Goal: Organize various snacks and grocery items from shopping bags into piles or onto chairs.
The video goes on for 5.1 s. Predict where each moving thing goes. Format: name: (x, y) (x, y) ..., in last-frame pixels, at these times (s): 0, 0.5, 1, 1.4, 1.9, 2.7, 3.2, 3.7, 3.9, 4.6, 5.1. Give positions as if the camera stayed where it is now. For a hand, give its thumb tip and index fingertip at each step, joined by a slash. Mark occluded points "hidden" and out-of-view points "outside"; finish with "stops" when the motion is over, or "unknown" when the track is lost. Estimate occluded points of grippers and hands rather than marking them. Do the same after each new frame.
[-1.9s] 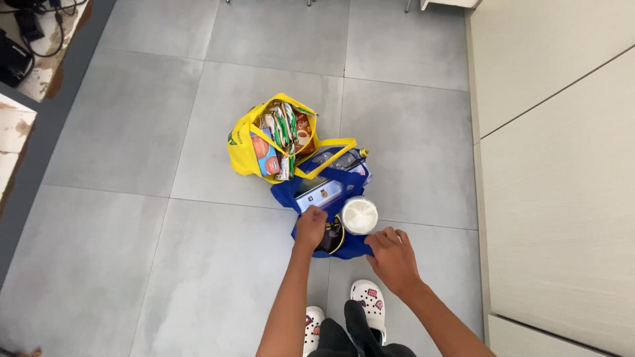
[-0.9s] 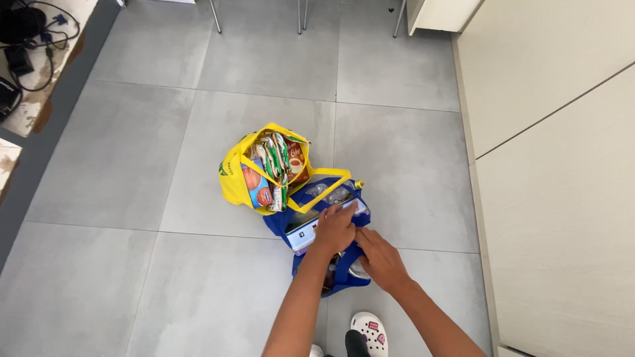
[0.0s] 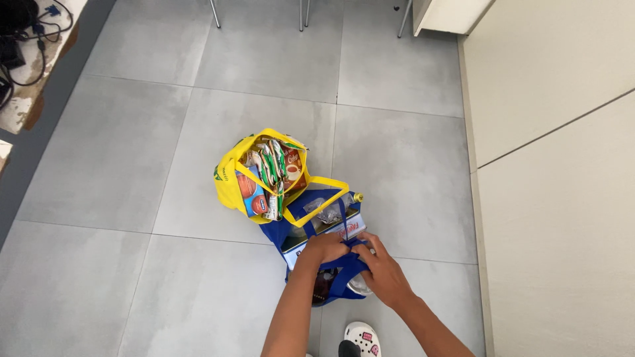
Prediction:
yellow tote bag of snacks: (261, 176) (261, 176) (261, 176) (261, 176) (258, 186) (261, 214) (238, 325) hidden hidden hidden hidden
blue tote bag with dark round tin: (335, 281) (326, 284) (323, 277) (316, 272) (323, 274) (338, 285) (342, 286) (479, 340) outside hidden hidden
blue tote bag with biscuit tin and bottle: (316, 220) (316, 220) (305, 216) (301, 225) (311, 228) (316, 240) (400, 233) (596, 184) outside hidden hidden
sleeve of white paper cups: (358, 284) (358, 284) (358, 284) (358, 284) (358, 284) (381, 307) (398, 285) hidden hidden hidden hidden
left hand: (348, 252)/(342, 249) (334, 244)/(325, 211) (323, 241)/(337, 216) (311, 203)/(284, 165) (307, 203)/(299, 191) (274, 204)/(263, 205) (263, 210)/(251, 228) (164, 219)/(180, 322) unknown
right hand: (364, 272)/(353, 252) (352, 259)/(337, 238) (338, 240)/(327, 223) (337, 236)/(329, 221) (342, 239)/(330, 227) (357, 230)/(350, 222) (411, 219)/(407, 223) outside outside unknown

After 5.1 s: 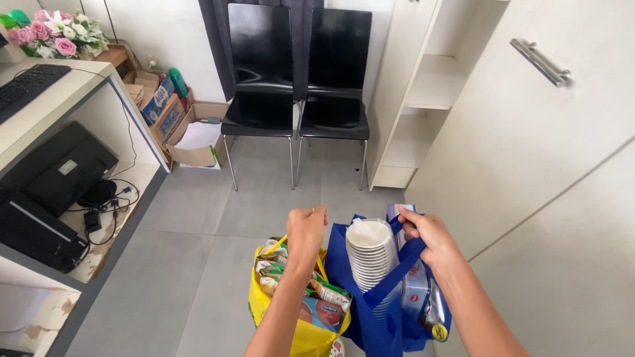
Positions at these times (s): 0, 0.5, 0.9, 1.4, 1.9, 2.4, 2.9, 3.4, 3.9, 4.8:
yellow tote bag of snacks: (298, 302) (297, 180) (294, 94) (295, 39) (299, 25) (297, 26) (295, 26) (294, 29) (294, 30) (294, 34)
blue tote bag with dark round tin: (367, 297) (351, 178) (337, 96) (331, 47) (334, 43) (332, 59) (332, 69) (331, 77) (328, 68) (327, 57)
blue tote bag with biscuit tin and bottle: (417, 283) (389, 172) (373, 94) (362, 48) (356, 40) (351, 54) (351, 64) (351, 71) (349, 64) (344, 53)
sleeve of white paper cups: (371, 255) (354, 141) (345, 61) (338, 19) (343, 29) (340, 44) (338, 55) (336, 63) (332, 56) (332, 56)
left hand: (321, 212)/(320, 228) (299, 111)/(301, 126) (299, 33)/(300, 45) outside/(299, 6) outside/(299, 4) (293, 4)/(293, 7) (291, 3)/(292, 5) (289, 5)/(289, 8) stops
right hand: (400, 209)/(402, 222) (377, 109)/(380, 118) (366, 40)/(370, 46) (356, 5)/(359, 9) (358, 14)/(359, 19) (349, 31)/(350, 35) (345, 40)/(348, 44) (345, 47)/(352, 48) (338, 43)/(353, 39) (337, 39)/(344, 29)

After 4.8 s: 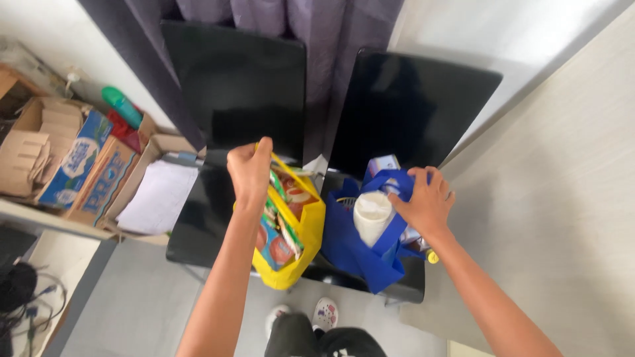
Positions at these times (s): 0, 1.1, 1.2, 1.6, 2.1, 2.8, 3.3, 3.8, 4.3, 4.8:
yellow tote bag of snacks: (285, 226) (270, 225) (271, 225) (277, 218) (268, 215) (248, 183) (257, 194) (261, 192) (256, 175) (252, 175)
blue tote bag with dark round tin: (362, 241) (332, 238) (332, 238) (353, 235) (353, 224) (342, 221) (336, 223) stops
sleeve of white paper cups: (373, 217) (373, 217) (373, 217) (385, 209) (400, 202) (393, 204) stops
left hand: (264, 145)/(265, 168) (269, 148)/(267, 171) (271, 148)/(269, 171) (276, 146)/(274, 168) (249, 133)/(247, 156) (239, 104)/(231, 120) (232, 148)/(229, 139) (210, 178)/(209, 179) (206, 133)/(207, 132) (211, 141)/(199, 123)
right hand: (391, 201)/(411, 175) (357, 213)/(372, 201) (353, 229)/(391, 208) (361, 228)/(409, 212) (374, 214)/(422, 214) (368, 213)/(418, 213) (365, 217)/(413, 216) stops

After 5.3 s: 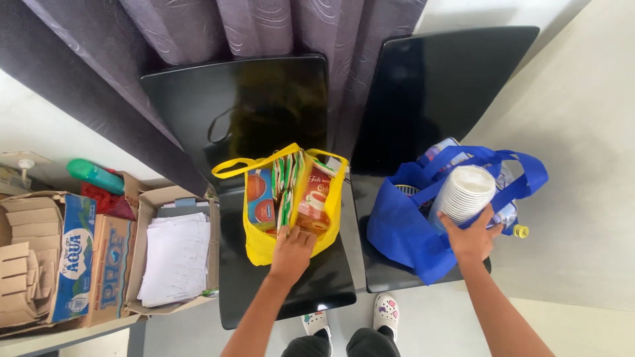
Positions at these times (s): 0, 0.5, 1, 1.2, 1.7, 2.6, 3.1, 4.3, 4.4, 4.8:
blue tote bag with dark round tin: (412, 230) (414, 232) (414, 232) (414, 230) (414, 230) (456, 227) (477, 239) (467, 244) (455, 246) (463, 239)
blue tote bag with biscuit tin and bottle: (478, 186) (478, 186) (478, 186) (478, 186) (478, 186) (500, 192) (496, 199) (484, 195) stops
sleeve of white paper cups: (463, 196) (465, 198) (465, 198) (464, 196) (462, 196) (487, 195) (499, 215) (488, 231) (504, 232) (504, 232)
left hand: (305, 244)/(307, 235) (295, 244)/(300, 237) (297, 223)/(293, 213) (299, 224)/(301, 211) (315, 240)/(316, 213) (495, 238)/(481, 214) (469, 233)/(460, 230) (460, 237)/(415, 211) (430, 233)/(394, 220) (446, 233)/(418, 222)
right hand: (439, 215)/(492, 200) (441, 216)/(493, 201) (438, 216)/(500, 201) (436, 216)/(503, 202) (440, 212)/(503, 201) (507, 215)/(516, 205) (520, 186)/(527, 176) (517, 211)/(511, 203) (522, 206)/(517, 201) (497, 204)/(489, 186)

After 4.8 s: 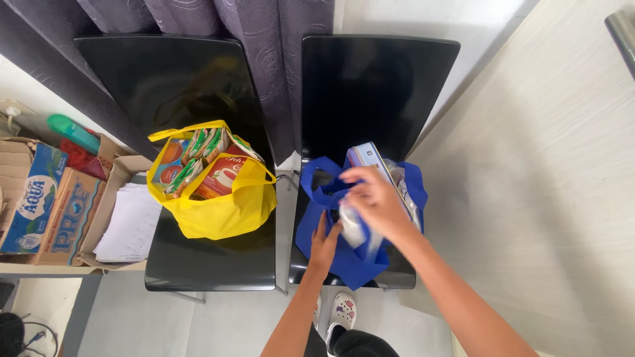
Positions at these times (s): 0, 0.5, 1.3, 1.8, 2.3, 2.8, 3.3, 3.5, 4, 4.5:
blue tote bag with dark round tin: (339, 230) (326, 237) (320, 242) (318, 242) (303, 228) (296, 243) (285, 237) (283, 234) (273, 241) (242, 233)
sleeve of white paper cups: (352, 222) (363, 210) (357, 222) (356, 222) (348, 222) (346, 217) (256, 199) (246, 188) (275, 186) (311, 182)
left hand: (341, 225)/(325, 213) (319, 236)/(307, 215) (295, 224)/(276, 211) (284, 225)/(282, 213) (341, 252)/(310, 201) (325, 225)/(320, 221) (229, 208)/(238, 203) (222, 200)/(226, 213) (264, 205)/(265, 196) (229, 181)/(235, 183)
right hand: (351, 196)/(345, 177) (332, 240)/(322, 217) (359, 245)/(381, 202) (356, 234)/(373, 214) (350, 234)/(368, 213) (361, 229)/(374, 209) (377, 229)/(391, 198) (370, 234)/(378, 205) (271, 227)/(293, 187) (292, 204)/(307, 184)

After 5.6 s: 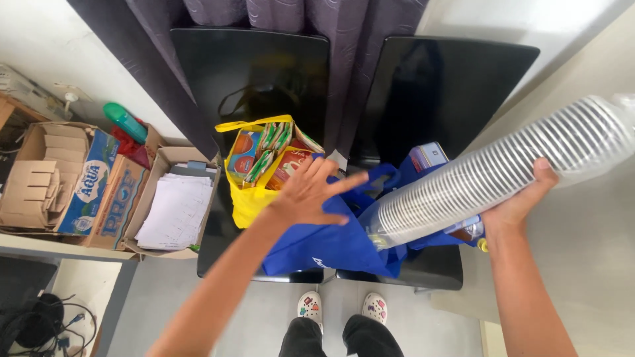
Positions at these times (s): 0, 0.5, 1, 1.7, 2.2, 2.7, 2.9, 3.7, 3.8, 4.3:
blue tote bag with dark round tin: (327, 236) (308, 219) (255, 228) (269, 213) (272, 205) (268, 209) (267, 214) (288, 230) (290, 240) (307, 246)
sleeve of white paper cups: (496, 177) (493, 165) (448, 159) (366, 176) (362, 192) (360, 183) (363, 190) stops
left hand: (344, 218)/(363, 176) (272, 192)/(263, 182) (220, 188)/(218, 190) (248, 180)/(254, 186) (243, 178)/(250, 180) (242, 177)/(249, 181) (241, 179)/(248, 183) (280, 219)/(278, 210) (283, 231)/(285, 218) (302, 231)/(299, 222)
right hand: (545, 164)/(522, 146) (618, 156)/(588, 120) (469, 147)/(510, 154) (366, 163)/(395, 162) (365, 180)/(388, 172) (358, 225)/(370, 205) (362, 239)/(368, 217) (323, 241)/(321, 211) (324, 265)/(320, 209) (322, 252)/(314, 217)

